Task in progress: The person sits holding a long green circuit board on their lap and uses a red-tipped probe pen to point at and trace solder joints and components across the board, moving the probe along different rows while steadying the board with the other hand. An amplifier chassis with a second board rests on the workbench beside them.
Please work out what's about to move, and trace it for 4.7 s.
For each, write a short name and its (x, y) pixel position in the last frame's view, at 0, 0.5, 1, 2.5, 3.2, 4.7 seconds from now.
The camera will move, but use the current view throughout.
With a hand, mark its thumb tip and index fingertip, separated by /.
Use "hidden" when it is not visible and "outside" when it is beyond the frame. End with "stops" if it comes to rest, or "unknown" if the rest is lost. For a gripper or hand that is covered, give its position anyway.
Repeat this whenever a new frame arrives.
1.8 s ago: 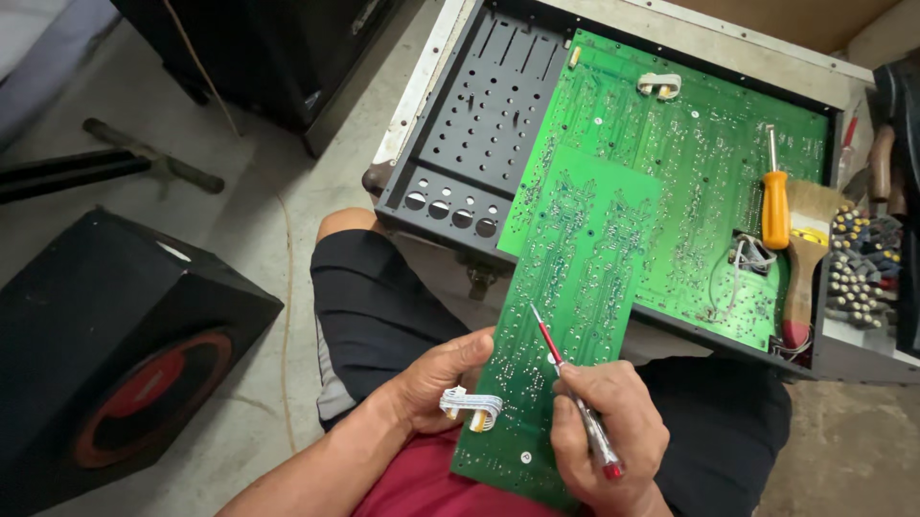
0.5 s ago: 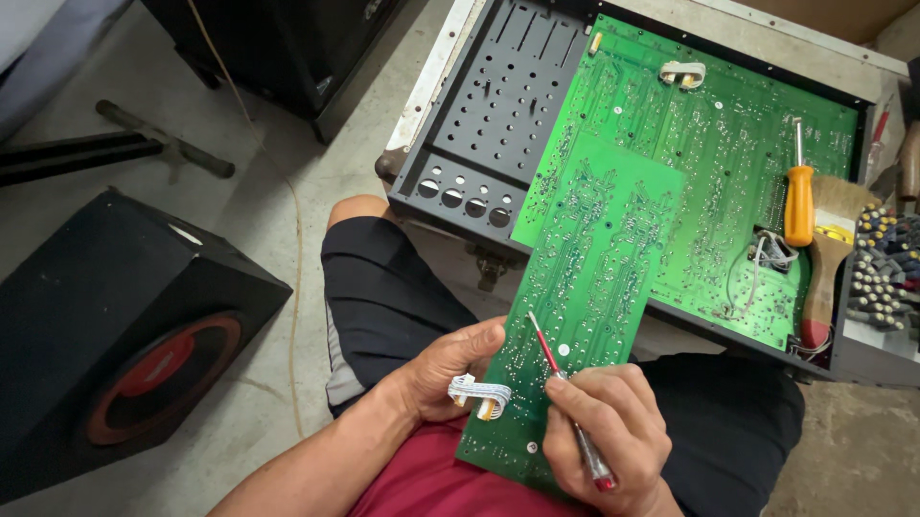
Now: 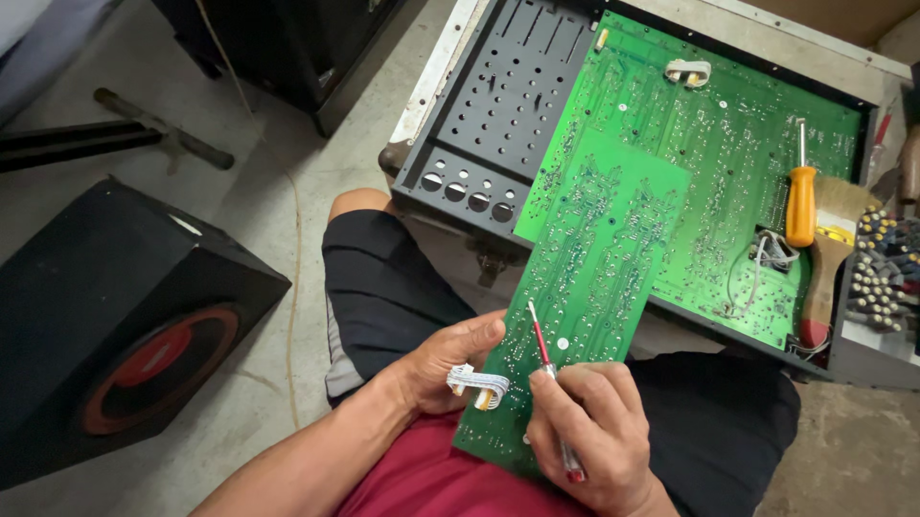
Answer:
long narrow green circuit board: (574, 309) (587, 315) (622, 305) (688, 270) (726, 254) (630, 250)
red-tipped probe pen with clear handle: (556, 399) (660, 343) (693, 325) (768, 297) (767, 352) (639, 337)
left hand: (501, 318)/(549, 318) (514, 325)/(563, 326) (545, 316)/(588, 320) (612, 280)/(650, 287) (650, 267)/(687, 274) (556, 262)/(597, 273)
right hand: (540, 398)/(539, 375) (633, 351)/(655, 326) (674, 310)/(660, 299) (748, 280)/(729, 276) (744, 349)/(758, 307) (625, 332)/(626, 302)

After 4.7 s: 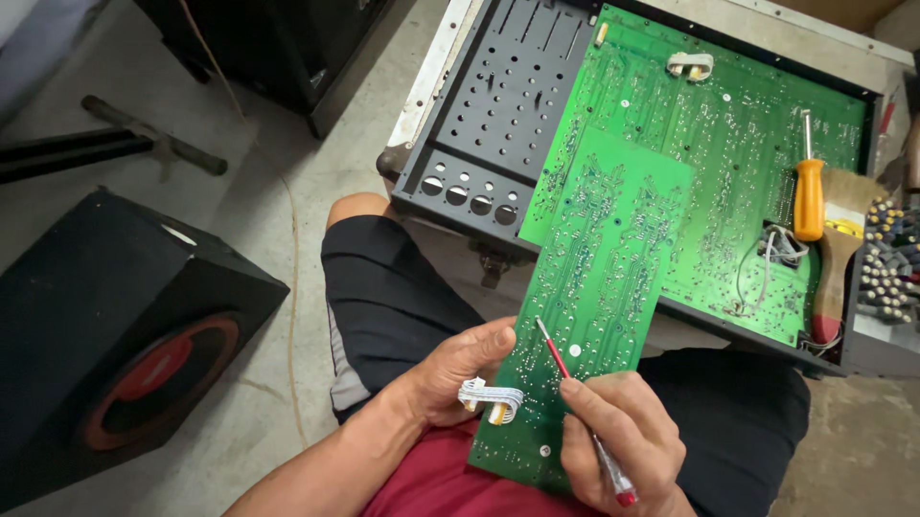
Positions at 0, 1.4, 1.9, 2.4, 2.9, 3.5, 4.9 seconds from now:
long narrow green circuit board: (582, 312) (593, 314) (597, 311) (596, 307) (590, 307) (592, 308) (599, 298)
red-tipped probe pen with clear handle: (585, 414) (598, 413) (633, 324) (590, 409) (626, 392) (590, 420) (610, 397)
left hand: (509, 327)/(553, 332) (514, 329)/(564, 333) (520, 330)/(566, 328) (521, 323)/(569, 324) (516, 324)/(565, 326) (517, 323)/(565, 326) (522, 316)/(572, 317)
right hand: (574, 405)/(571, 380) (577, 395)/(584, 381) (595, 320)/(589, 315) (559, 402)/(564, 378) (593, 382)/(619, 364) (566, 399)/(575, 381) (583, 378)/(596, 361)

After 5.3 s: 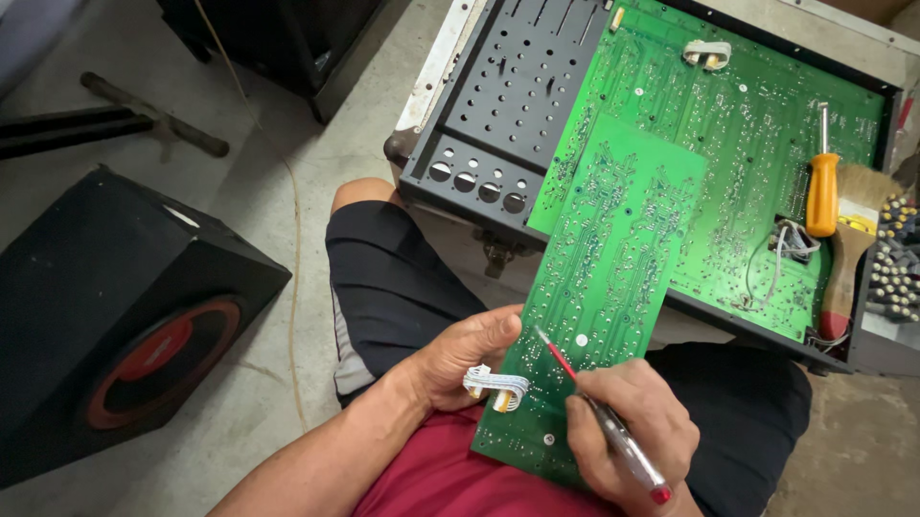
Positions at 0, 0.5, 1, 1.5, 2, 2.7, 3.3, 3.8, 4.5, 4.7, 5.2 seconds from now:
red-tipped probe pen with clear handle: (601, 415) (594, 407) (592, 401) (597, 414) (569, 417) (595, 398) (595, 410) (600, 409) stops
right hand: (574, 386)/(592, 375) (571, 381)/(578, 368) (566, 374)/(574, 363) (570, 381)/(580, 368) (544, 389)/(545, 375) (571, 380)/(581, 361) (565, 383)/(577, 370) (570, 376)/(581, 366) stops

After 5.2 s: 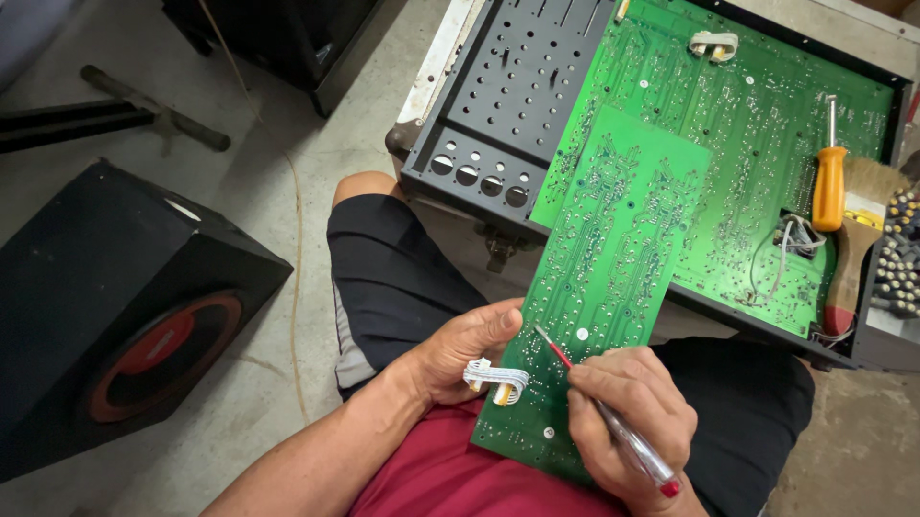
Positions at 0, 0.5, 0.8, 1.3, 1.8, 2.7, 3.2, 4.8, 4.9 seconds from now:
red-tipped probe pen with clear handle: (604, 411) (613, 399) (619, 396) (622, 408) (613, 410) (620, 420) (627, 402) (621, 378) (624, 387)
left hand: (515, 309)/(565, 311) (512, 307)/(561, 314) (511, 305)/(560, 311) (516, 319)/(562, 305) (515, 320)/(558, 306) (523, 324)/(561, 310) (521, 319)/(561, 308) outside (620, 456)/(583, 430)
right hand: (573, 381)/(582, 368) (582, 371)/(600, 356) (592, 376)/(607, 356) (590, 380)/(596, 371) (582, 382)/(588, 369) (590, 386)/(594, 378) (594, 370)/(610, 359) (589, 355)/(609, 345) (586, 363)/(612, 346)

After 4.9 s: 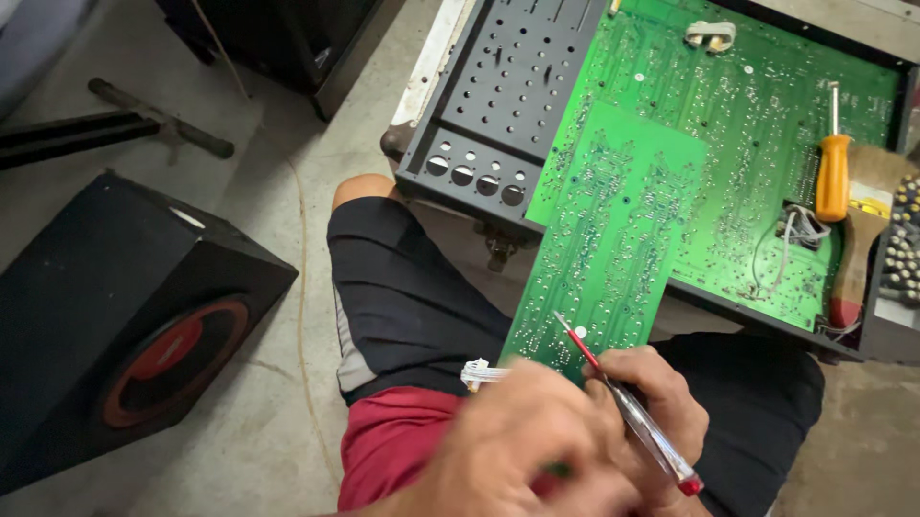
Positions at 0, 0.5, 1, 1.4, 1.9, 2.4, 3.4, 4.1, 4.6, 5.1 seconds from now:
long narrow green circuit board: (589, 292) (584, 291) (583, 302) (584, 302) (575, 309) (551, 349) outside outside outside outside
red-tipped probe pen with clear handle: (625, 402) (601, 392) (618, 410) (626, 407) (615, 418) (591, 466) outside outside outside outside
left hand: (617, 481)/(578, 456) (525, 402)/(490, 318) (525, 407)/(520, 348) (526, 394)/(528, 355) (516, 395)/(516, 361) (507, 431)/(487, 326) outside outside outside outside
right hand: (587, 376)/(612, 360) (573, 368)/(588, 360) (587, 381)/(601, 374) (595, 378)/(610, 373) (583, 385)/(600, 379) (563, 438)/(576, 438) outside outside outside outside

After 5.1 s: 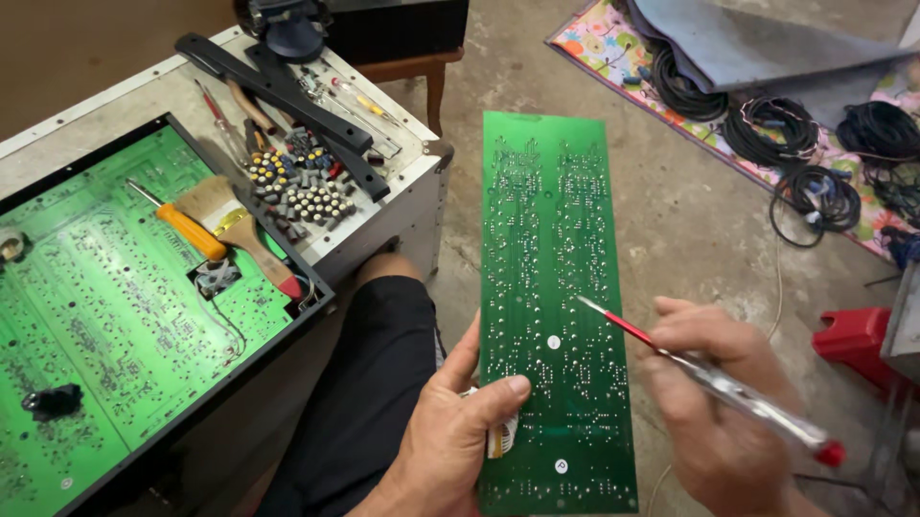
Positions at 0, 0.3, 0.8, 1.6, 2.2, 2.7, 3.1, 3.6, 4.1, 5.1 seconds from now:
long narrow green circuit board: (552, 306) (544, 296) (542, 295) (526, 301) (525, 309) (525, 312) (524, 313) (533, 323) (533, 320) (500, 307)
red-tipped probe pen with clear handle: (704, 375) (662, 362) (646, 359) (607, 370) (622, 361) (599, 369) (632, 341) (645, 307) (645, 306) (640, 348)
left hand: (520, 391)/(507, 306) (512, 395)/(491, 308) (516, 390)/(490, 304) (505, 392)/(483, 310) (500, 400)/(482, 319) (501, 405)/(481, 322) (493, 400)/(482, 319) (498, 410)/(491, 326) (499, 409)/(489, 323) (456, 382)/(459, 302)
right hand: (655, 359)/(667, 337) (608, 344)/(621, 328) (597, 348)/(609, 333) (565, 353)/(579, 337) (569, 346)/(583, 326) (554, 355)/(566, 339) (589, 333)/(603, 314) (631, 294)/(612, 284) (609, 303)/(603, 292) (605, 352)/(597, 329)

